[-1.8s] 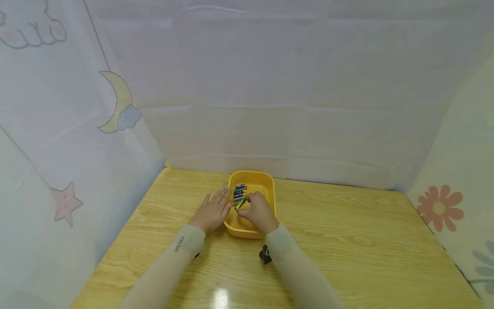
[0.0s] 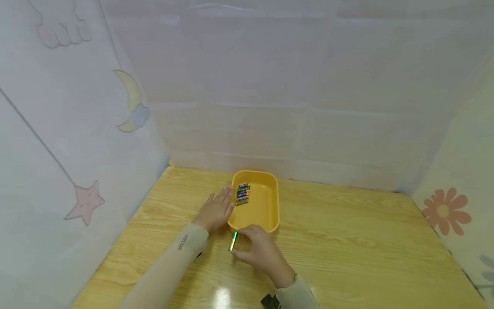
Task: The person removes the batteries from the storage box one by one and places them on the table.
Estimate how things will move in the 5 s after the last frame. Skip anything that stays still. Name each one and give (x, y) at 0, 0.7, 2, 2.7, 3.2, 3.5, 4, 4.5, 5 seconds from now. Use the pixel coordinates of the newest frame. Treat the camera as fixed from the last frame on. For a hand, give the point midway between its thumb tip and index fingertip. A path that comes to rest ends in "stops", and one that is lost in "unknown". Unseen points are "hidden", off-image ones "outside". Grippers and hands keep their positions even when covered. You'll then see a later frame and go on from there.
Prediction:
green and gold battery: (233, 241) (226, 251) stops
right hand: (238, 245) (231, 255) (231, 255) (231, 255) (232, 254) (234, 252) (242, 239) (248, 221) (250, 208)

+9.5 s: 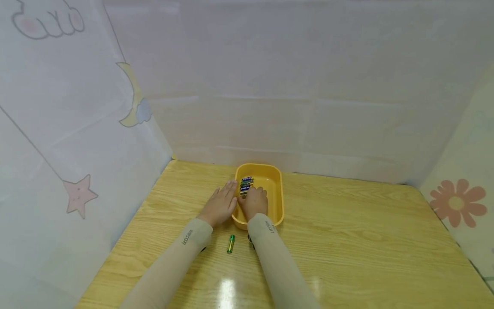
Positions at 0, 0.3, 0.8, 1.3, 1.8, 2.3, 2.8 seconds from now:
right hand: (249, 196) (249, 195) (248, 195) (248, 197) (245, 200) (247, 204) (246, 206)

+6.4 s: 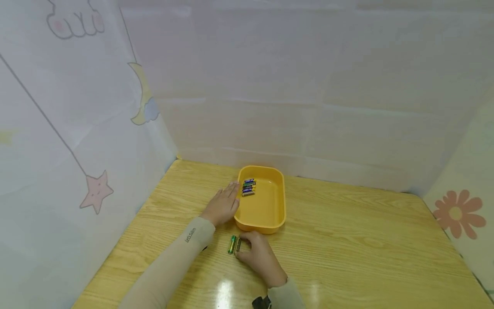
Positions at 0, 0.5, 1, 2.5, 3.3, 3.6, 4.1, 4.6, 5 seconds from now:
right hand: (242, 249) (243, 248) (242, 248) (257, 198) (255, 191) (254, 190) (252, 193) (250, 196) (250, 198)

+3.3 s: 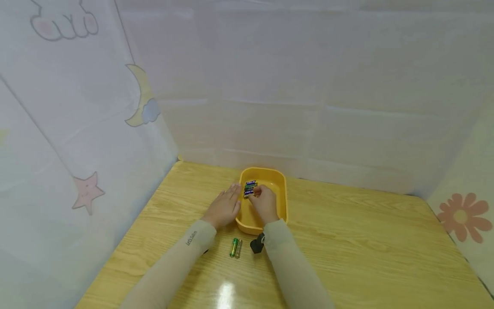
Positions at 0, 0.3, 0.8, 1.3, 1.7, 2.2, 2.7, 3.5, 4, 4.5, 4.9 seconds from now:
right hand: (256, 193) (255, 192) (253, 195) (251, 198) (251, 200) (252, 200) (251, 200) (252, 201) stops

